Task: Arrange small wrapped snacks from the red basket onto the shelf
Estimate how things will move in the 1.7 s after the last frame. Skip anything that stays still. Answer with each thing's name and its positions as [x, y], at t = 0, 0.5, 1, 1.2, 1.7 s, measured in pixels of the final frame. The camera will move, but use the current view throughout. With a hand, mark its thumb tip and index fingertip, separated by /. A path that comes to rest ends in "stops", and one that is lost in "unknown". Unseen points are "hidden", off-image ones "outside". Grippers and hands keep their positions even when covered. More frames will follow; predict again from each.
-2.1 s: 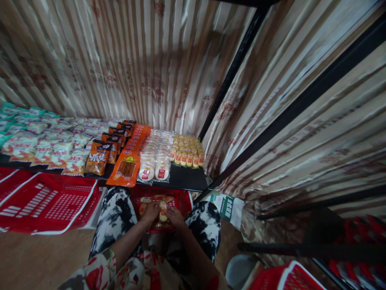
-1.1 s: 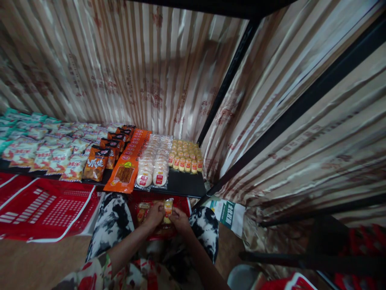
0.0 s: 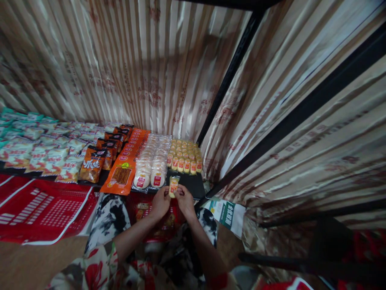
small yellow wrapped snack with red label: [173, 188] [173, 178] [172, 172] [171, 169] [172, 168]
left hand: [167, 196]/[171, 189] [169, 194]/[172, 185] [171, 191]/[173, 179] [173, 180]/[174, 173] [175, 175]/[173, 170]
right hand: [174, 191]/[174, 186] [175, 184]/[175, 179] [174, 176]/[174, 172] [173, 173]/[173, 170] [174, 170]/[175, 169]

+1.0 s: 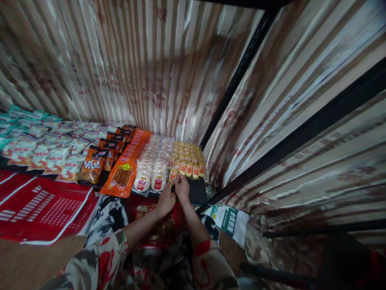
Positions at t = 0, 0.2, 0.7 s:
left hand: [172, 195]/[174, 182] [174, 184]/[176, 177] [176, 179]/[174, 174]

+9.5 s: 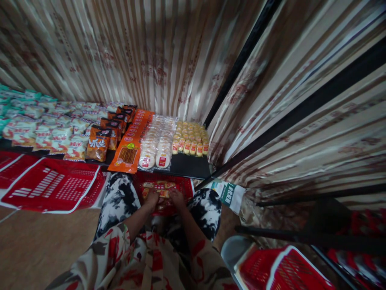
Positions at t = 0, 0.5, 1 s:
small yellow wrapped snack with red label: [164, 193] [169, 195] [173, 196]
right hand: [167, 191]/[166, 191] [173, 188]/[173, 187] unknown

